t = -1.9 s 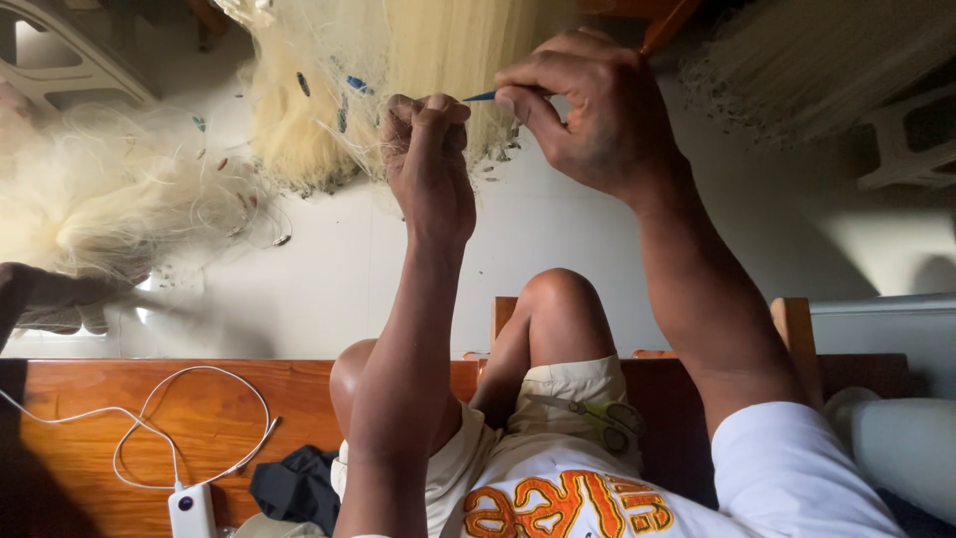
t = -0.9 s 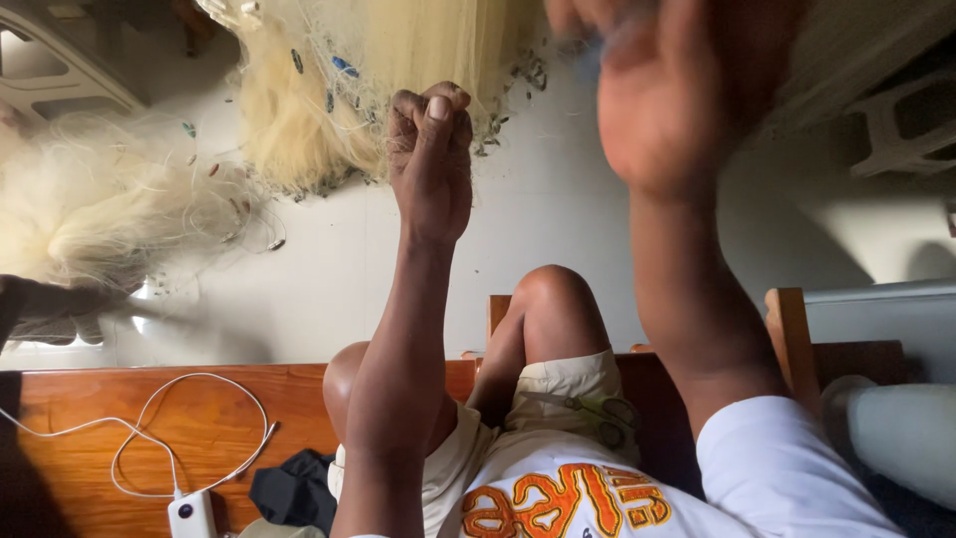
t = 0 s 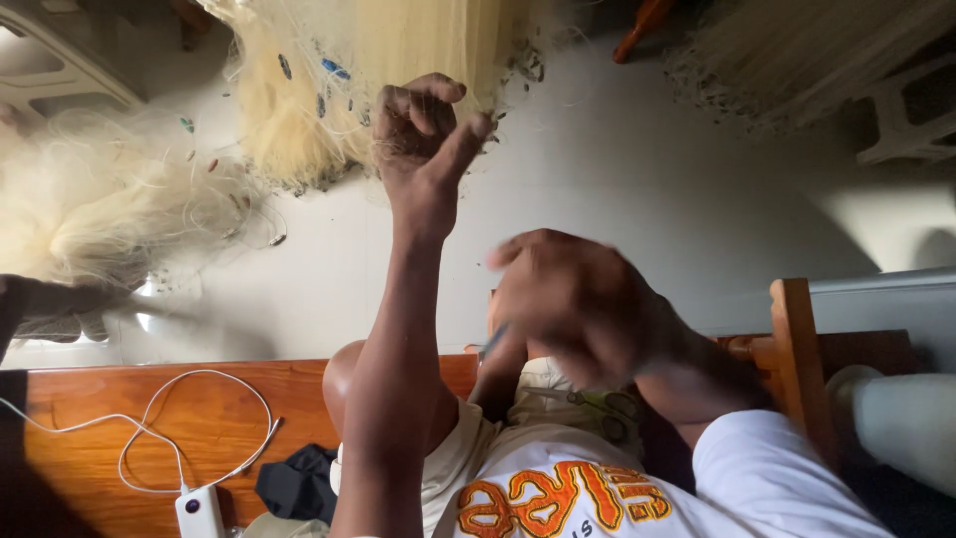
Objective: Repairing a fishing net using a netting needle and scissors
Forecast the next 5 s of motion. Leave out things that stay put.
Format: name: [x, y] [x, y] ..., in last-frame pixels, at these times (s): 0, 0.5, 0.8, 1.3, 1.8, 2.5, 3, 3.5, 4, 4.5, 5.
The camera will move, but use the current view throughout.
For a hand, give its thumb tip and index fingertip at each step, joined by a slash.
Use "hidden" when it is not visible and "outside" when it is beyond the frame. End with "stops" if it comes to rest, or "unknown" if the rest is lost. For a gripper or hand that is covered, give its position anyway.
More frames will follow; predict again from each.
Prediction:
blue netting needle: [499, 336] [477, 92] [473, 92] [480, 94] [441, 88] [514, 237] [528, 123] [481, 80] [463, 80] [444, 60] [436, 94]
pale nylon fishing net: [415, 51] [400, 61] [400, 59] [406, 60] [408, 51] [420, 52] [407, 62] [395, 48] [379, 31] [387, 44] [377, 57]
left hand: [481, 120]/[426, 132] [412, 98]/[411, 134] [417, 97]/[413, 132] [431, 100]/[419, 135] [445, 96]/[424, 136] [468, 99]/[424, 145] [376, 115]/[393, 128] [420, 98]/[438, 73] [343, 81]/[370, 86] [351, 101]/[388, 90] [361, 112]/[389, 116]
right hand: [530, 326]/[496, 315] [487, 83]/[478, 84] [483, 86]/[479, 91] [480, 87]/[483, 101] [435, 97]/[424, 79] [512, 256]/[497, 244] [556, 108]/[528, 104] [491, 54]/[497, 60] [477, 58]/[487, 64] [453, 37]/[478, 51] [441, 75]/[454, 77]

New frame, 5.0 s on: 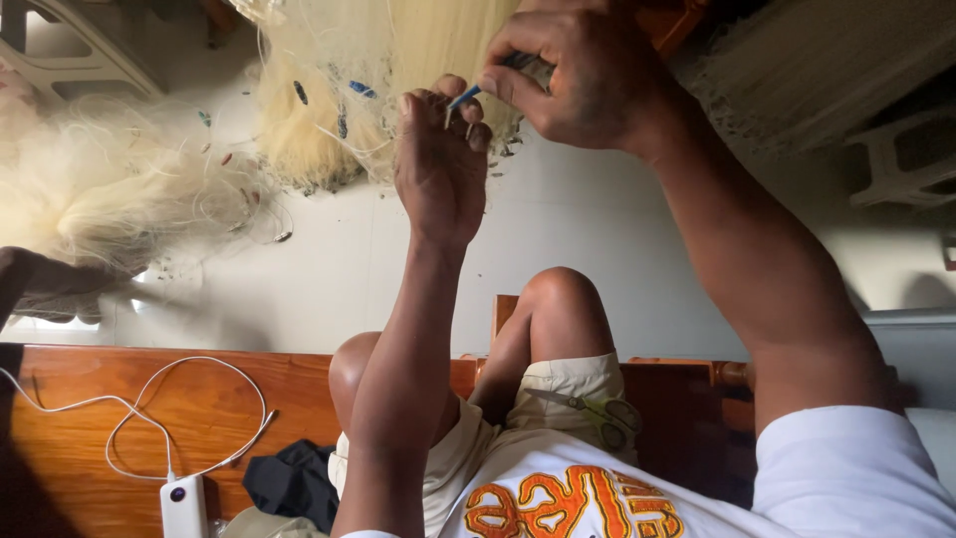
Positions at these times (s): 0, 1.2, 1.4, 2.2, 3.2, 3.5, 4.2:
blue netting needle: [478, 90] [497, 270] [494, 274] [496, 92] [436, 79] hidden hidden
pale nylon fishing net: [427, 52] [438, 39] [438, 38] [427, 50] [402, 55] [420, 60] [394, 57]
left hand: [406, 101]/[432, 107] [421, 88]/[435, 90] [418, 88]/[436, 88] [429, 88]/[432, 129] [459, 113]/[440, 141] [464, 112]/[443, 145] [496, 125]/[469, 162]
right hand: [485, 72]/[496, 75] [517, 274]/[501, 251] [515, 275]/[499, 258] [563, 72]/[503, 84] [449, 80]/[430, 73] unknown

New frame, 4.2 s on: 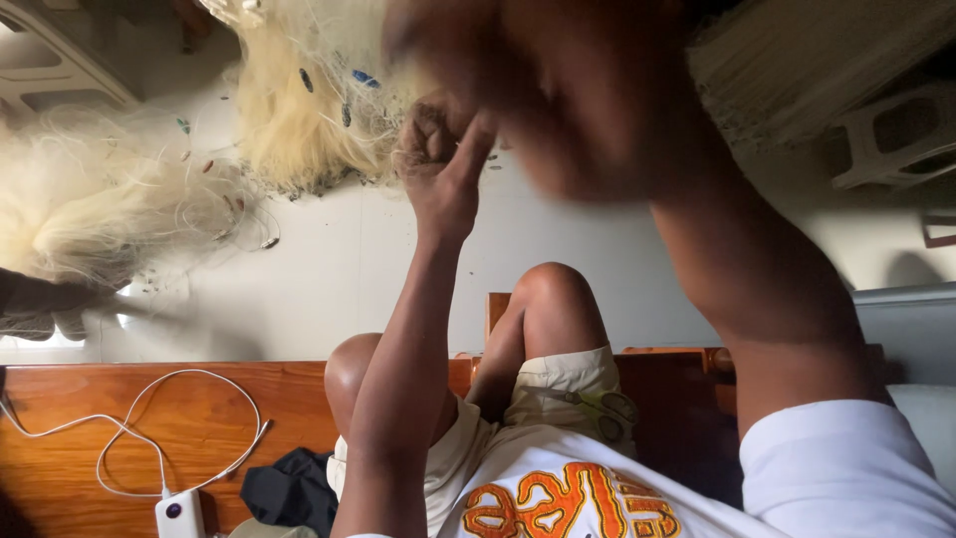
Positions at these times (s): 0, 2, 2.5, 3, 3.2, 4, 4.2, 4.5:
blue netting needle: hidden [720, 56] [521, 183] [518, 128] [510, 93] [504, 84] [508, 87] [497, 95]
pale nylon fishing net: [373, 60] [420, 54] [436, 57] [434, 59] [428, 60] [416, 61] stops
left hand: [480, 126]/[455, 164] [440, 100]/[434, 143] [465, 103]/[441, 148] [441, 100]/[445, 136] [444, 106]/[447, 139] [440, 99]/[467, 128] [437, 94]/[453, 126] [447, 90]/[468, 113]
right hand: [489, 72]/[503, 90] [658, 95]/[666, 61] [531, 212]/[515, 199] [541, 127]/[521, 121] [527, 87]/[512, 83] [516, 76]/[508, 79] [514, 82]/[509, 81] [511, 100]/[502, 78]

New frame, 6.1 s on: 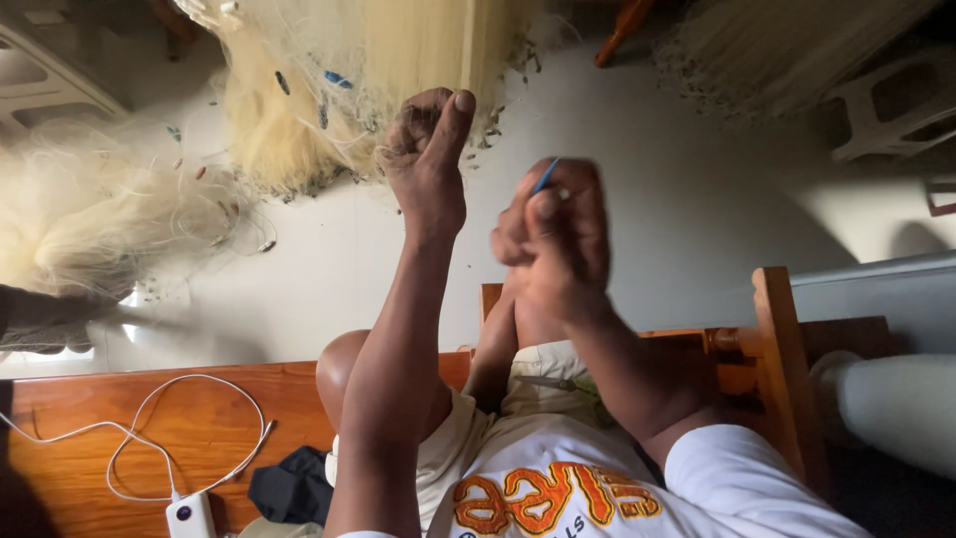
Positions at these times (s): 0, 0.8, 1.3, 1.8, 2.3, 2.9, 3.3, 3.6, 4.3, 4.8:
blue netting needle: [545, 178] [460, 154] [394, 147] [422, 144] [418, 151] [450, 169] [449, 167] [448, 168] [458, 168] [449, 183]
green-handled scissors: [575, 387] [575, 387] [575, 387] [581, 384] [591, 377] [550, 138] [541, 126] [542, 126] [551, 128] [581, 314]
pale nylon fishing net: [411, 57] [385, 45] [389, 35] [415, 34] [414, 38] [403, 47] [395, 48] [392, 49] [412, 50] [436, 90]
left hand: [461, 99]/[456, 117] [442, 183]/[464, 104] [326, 95]/[378, 125] [350, 93]/[400, 105] [340, 100]/[401, 137] [376, 112]/[438, 145] [373, 110]/[430, 146] [372, 111]/[429, 146] [384, 109]/[441, 144] [406, 133]/[454, 135]
right hand: [535, 206]/[529, 199] [476, 165]/[468, 133] [555, 281]/[553, 269] [613, 405]/[591, 371] [619, 400]/[598, 358] [574, 173]/[577, 122] [570, 163]/[568, 107] [571, 164]/[570, 106] [582, 168]/[576, 114] [600, 433]/[581, 410]

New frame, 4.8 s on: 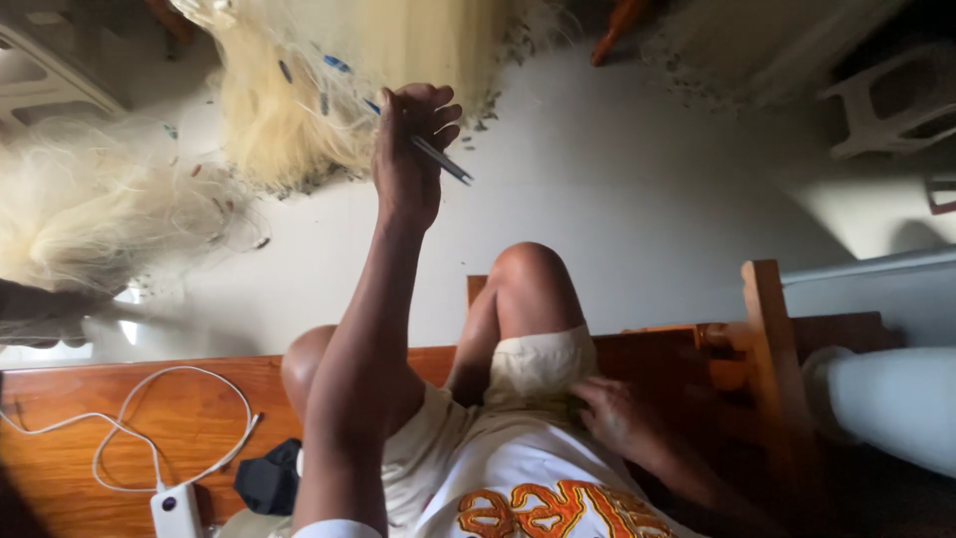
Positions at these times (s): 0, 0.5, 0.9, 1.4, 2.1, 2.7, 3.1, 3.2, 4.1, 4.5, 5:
blue netting needle: [426, 148] [488, 290] [524, 330] [569, 283] [672, 274] [684, 276] [635, 293] [652, 296] [759, 311] [734, 305] [750, 308]
green-handled scissors: [547, 289] [564, 415] stops
pale nylon fishing net: [411, 51] [451, 138] [460, 169] [481, 188] [545, 193] [553, 195] [546, 177] [550, 178] [610, 212] [591, 224] [592, 214]
left hand: [381, 94]/[430, 99] [455, 247]/[490, 232] [479, 299]/[487, 276] [531, 310]/[544, 294] [487, 275]/[494, 262] [491, 308]/[494, 295] [600, 318]/[603, 305] [610, 318]/[613, 305] [534, 306]/[526, 299] [522, 328]/[512, 319] [506, 284]/[506, 283]
right hand: [583, 412]/[565, 390] [572, 338]/[561, 327] [536, 340]/[525, 316] [576, 276]/[536, 281] [639, 268]/[634, 261] [653, 266]/[646, 258] [660, 283]/[593, 301] [671, 286]/[598, 303] [738, 289]/[736, 257] [712, 284]/[709, 258] [723, 288]/[719, 260]

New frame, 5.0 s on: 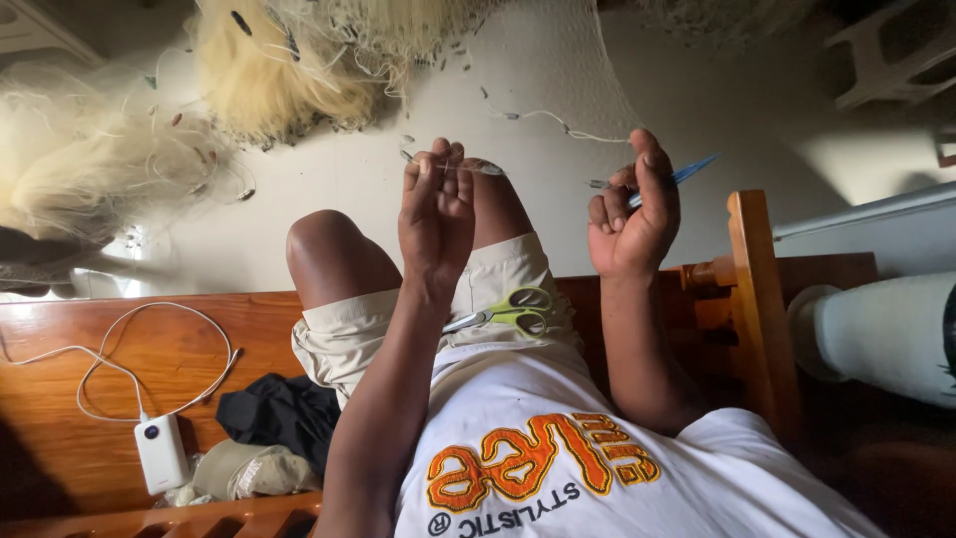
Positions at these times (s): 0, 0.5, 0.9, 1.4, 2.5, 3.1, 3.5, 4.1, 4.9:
blue netting needle: [674, 179] [721, 171] [734, 171] [729, 175] [622, 163] [692, 168] [681, 174] hidden hidden
green-handled scissors: [496, 314] [496, 314] [496, 314] [496, 314] [496, 314] [496, 314] [496, 314] [497, 311] [537, 191]
pale nylon fishing net: [508, 82] [533, 77] [542, 86] [554, 106] [460, 83] [508, 61] [495, 37] [370, 2] [314, 35]
left hand: [426, 162]/[429, 164] [458, 184]/[455, 182] [465, 203]/[461, 198] [456, 206]/[455, 190] [466, 162]/[490, 203] [393, 110]/[414, 105] [450, 80]/[472, 75] [378, 70]/[359, 112] [356, 93]/[338, 124]
right hand: [646, 160]/[643, 132] [707, 145]/[702, 122] [721, 142]/[717, 122] [710, 148]/[708, 128] [588, 146]/[579, 137] [657, 145]/[643, 143] [642, 151]/[626, 154] [536, 333]/[529, 306] [556, 223]/[554, 178]

